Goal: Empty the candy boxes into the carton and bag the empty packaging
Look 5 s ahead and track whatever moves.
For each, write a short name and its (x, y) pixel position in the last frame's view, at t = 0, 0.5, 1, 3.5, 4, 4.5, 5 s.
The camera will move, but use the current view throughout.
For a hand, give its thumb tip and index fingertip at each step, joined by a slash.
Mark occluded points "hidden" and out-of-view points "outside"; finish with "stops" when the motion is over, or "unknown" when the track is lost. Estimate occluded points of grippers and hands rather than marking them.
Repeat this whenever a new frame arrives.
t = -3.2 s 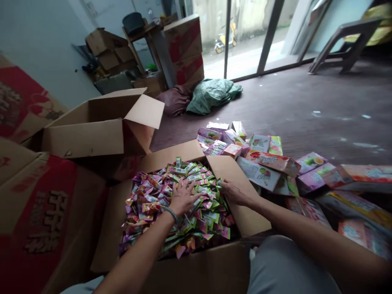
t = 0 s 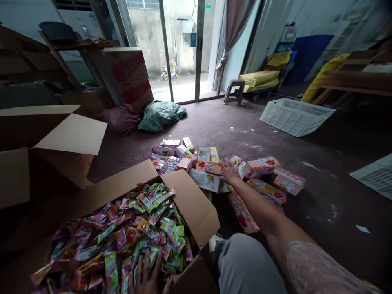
orange strawberry candy box: (209, 167) (211, 168) (192, 168) (65, 254) (6, 278) outside outside
right hand: (220, 177)/(220, 161) (219, 175)/(218, 169) (213, 171)/(215, 163) (112, 216)/(115, 225) (64, 243)/(73, 240) outside outside/(105, 250)

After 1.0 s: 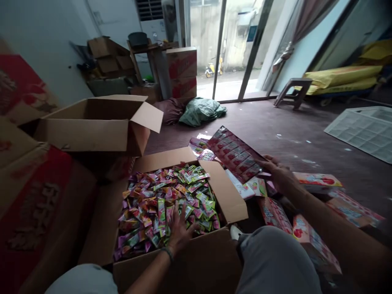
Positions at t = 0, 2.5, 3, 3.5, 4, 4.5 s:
orange strawberry candy box: (236, 154) (149, 184) (130, 181) (116, 206) (75, 207) hidden
right hand: (256, 160)/(258, 156) (173, 171)/(172, 179) (151, 175)/(153, 176) (129, 190)/(132, 188) (153, 216)/(159, 195) (126, 220)/(129, 211)

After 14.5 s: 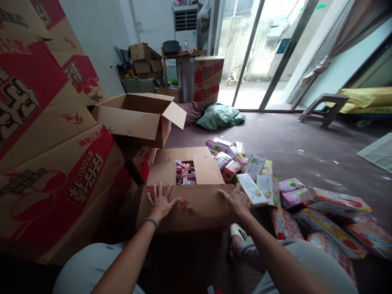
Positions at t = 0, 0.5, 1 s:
right hand: (219, 188)/(236, 187) (218, 178)/(219, 180) (207, 149)/(209, 153)

